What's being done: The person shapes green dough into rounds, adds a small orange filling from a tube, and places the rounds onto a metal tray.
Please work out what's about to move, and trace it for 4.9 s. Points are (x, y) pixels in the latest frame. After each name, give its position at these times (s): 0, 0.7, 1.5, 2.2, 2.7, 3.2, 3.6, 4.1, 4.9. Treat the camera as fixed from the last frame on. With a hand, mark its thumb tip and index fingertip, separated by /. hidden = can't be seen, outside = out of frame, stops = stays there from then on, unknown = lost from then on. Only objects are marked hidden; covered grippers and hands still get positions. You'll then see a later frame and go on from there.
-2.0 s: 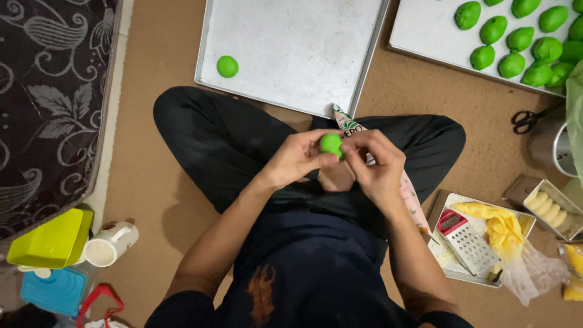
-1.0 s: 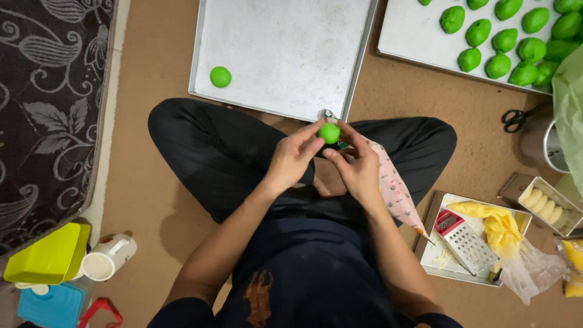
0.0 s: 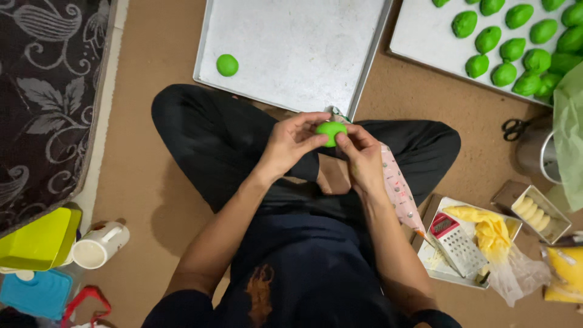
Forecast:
green dough ball: (331, 133) (292, 126) (258, 75) stops
green dough ball: (465, 24) (465, 24) (465, 24) (465, 24) (379, 59) (327, 122) (305, 129) (326, 134) (329, 112)
left hand: (331, 140)/(330, 114) (286, 130)/(282, 106) (214, 86)/(220, 69) (305, 111)/(308, 105) (356, 49)/(366, 52) (299, 88)/(325, 108) (279, 96)/(278, 106) (310, 86)/(318, 116) (343, 129)/(333, 97)
right hand: (338, 133)/(337, 128) (291, 125)/(293, 118) (257, 81)/(262, 51) (475, 33)/(480, 35) (390, 54)/(390, 44) (339, 125)/(335, 118) (311, 137)/(318, 113) (326, 128)/(327, 125) (317, 134)/(338, 114)

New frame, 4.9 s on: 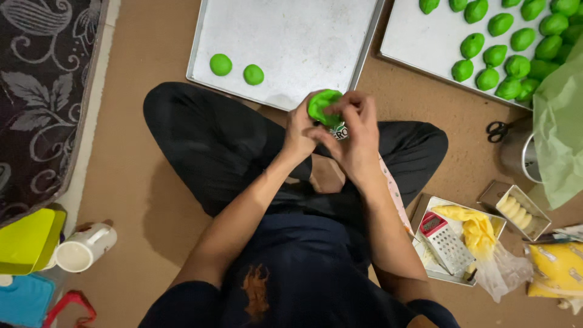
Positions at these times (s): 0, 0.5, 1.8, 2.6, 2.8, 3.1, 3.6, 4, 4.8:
green dough ball: (324, 107) (294, 95) (334, 120) (311, 110) (325, 108) (325, 112) (328, 109) (323, 111) (332, 123)
pink piping bag of orange filling: (392, 187) (355, 166) (376, 182) (328, 157) (334, 154) stops
left hand: (337, 125)/(327, 94) (307, 104)/(298, 75) (340, 134)/(343, 99) (324, 128)/(317, 88) (325, 128)/(318, 88) (313, 109)/(314, 104) (307, 105)/(308, 100) (320, 120)/(321, 106) (319, 121)/(318, 115)
right hand: (313, 127)/(334, 107) (331, 133)/(339, 118) (355, 126)/(361, 124) (334, 110)/(329, 109) (342, 114)/(339, 107) (338, 114)/(340, 102) (351, 113)/(350, 109) (329, 117)/(332, 108) (341, 128)/(348, 113)

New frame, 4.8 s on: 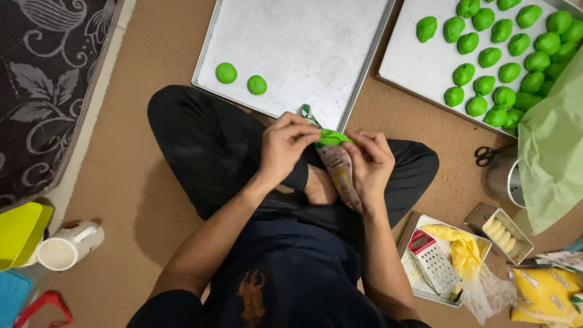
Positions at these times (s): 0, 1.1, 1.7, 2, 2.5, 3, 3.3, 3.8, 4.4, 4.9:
green dough ball: (332, 138) (313, 139) (317, 143) (317, 143) (323, 145) (316, 143) (319, 151) (320, 143) (327, 152) (328, 138)
left hand: (320, 135)/(320, 129) (324, 145)/(319, 128) (323, 145)/(324, 128) (315, 138)/(323, 130) (323, 150)/(331, 129) (328, 154)/(333, 132) (327, 155)/(335, 138) (326, 150)/(332, 132) (330, 153)/(340, 139) (324, 144)/(326, 124)
right hand: (341, 143)/(349, 129) (315, 153)/(332, 128) (318, 147)/(327, 137) (320, 152)/(323, 137) (326, 154)/(331, 135) (330, 151)/(331, 140) (324, 155)/(324, 149) (328, 152)/(330, 141) (331, 156)/(332, 151) (328, 145)/(335, 132)

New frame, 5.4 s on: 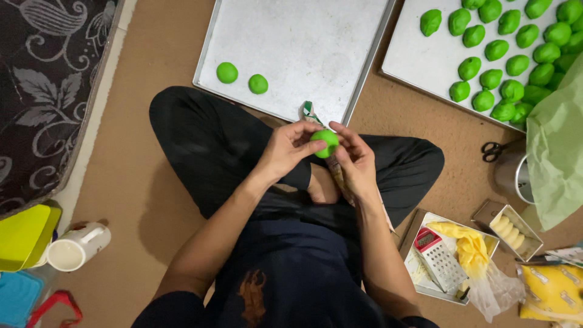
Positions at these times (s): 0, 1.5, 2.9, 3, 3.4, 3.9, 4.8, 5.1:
green dough ball: (324, 143) (277, 111) hidden hidden hidden (296, 104) stops
green dough ball: (430, 22) (430, 22) (430, 22) (430, 22) (431, 30) (461, 125) (321, 141) (318, 150)
pink piping bag of orange filling: (339, 173) (337, 158) (409, 185) (411, 185) (406, 191) (408, 199) stops
left hand: (326, 144)/(325, 127) (279, 106)/(276, 99) (394, 64)/(397, 52) (410, 48)/(414, 36) (421, 32)/(437, 20) (461, 124)/(451, 104) (295, 108)/(317, 128) (303, 108)/(313, 136)
right hand: (330, 146)/(335, 127) (320, 154)/(346, 131) (402, 192)/(416, 168) (407, 190)/(425, 166) (437, 186)/(445, 172) (452, 137)/(466, 127) (320, 149)/(333, 131) (326, 158)/(335, 129)

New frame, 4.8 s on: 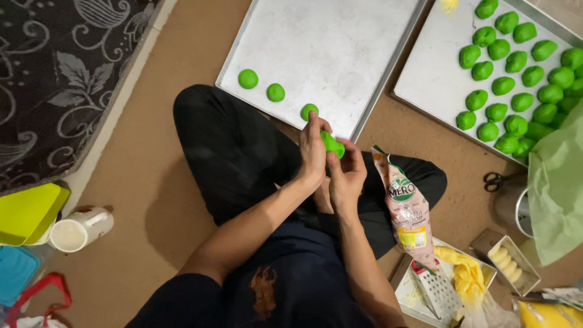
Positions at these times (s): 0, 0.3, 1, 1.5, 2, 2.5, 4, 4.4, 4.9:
green dough ball: (332, 145) (327, 154) (329, 157) (328, 154) (332, 155) (325, 156) (341, 150) (353, 164) (364, 171)
pink piping bag of orange filling: (407, 210) (407, 210) (407, 210) (407, 210) (407, 210) (407, 210) (402, 215) (410, 221) (411, 221)
left hand: (310, 112)/(328, 133) (317, 114)/(323, 141) (326, 114)/(339, 116) (327, 113)/(327, 142) (325, 111)/(340, 115) (323, 109)/(326, 142) (348, 162)/(351, 135) (360, 176)/(365, 150) (367, 184)/(377, 158)
right hand: (330, 153)/(343, 137) (334, 161)/(345, 136) (332, 157)/(335, 152) (339, 152)/(353, 135) (341, 153)/(340, 149) (340, 152)/(339, 142) (387, 194)/(399, 183) (401, 192)/(404, 190) (378, 185)/(382, 181)

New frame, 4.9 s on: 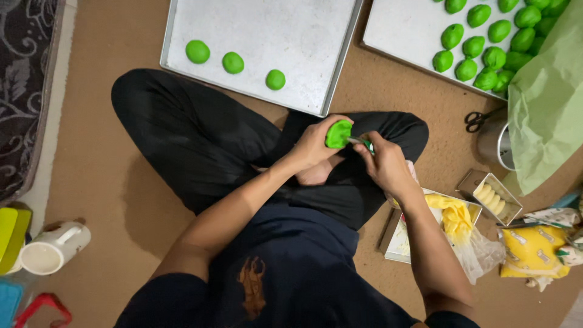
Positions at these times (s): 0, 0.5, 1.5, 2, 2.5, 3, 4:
green dough ball: (339, 134) (340, 137) (334, 129) (334, 120) (327, 119) stops
pink piping bag of orange filling: (394, 178) (400, 174) (411, 193) stops
left hand: (345, 148)/(351, 118) (344, 150)/(354, 120) (346, 145)/(351, 111) (317, 119)/(316, 110) (323, 127)/(319, 107) (320, 121)/(324, 106) (319, 130)/(327, 108)
right hand: (356, 147)/(360, 141) (357, 144)/(362, 144) (358, 128)/(358, 117) (357, 122)/(354, 119) (331, 126)/(335, 118) (336, 131)/(343, 120) (327, 128)/(335, 113)

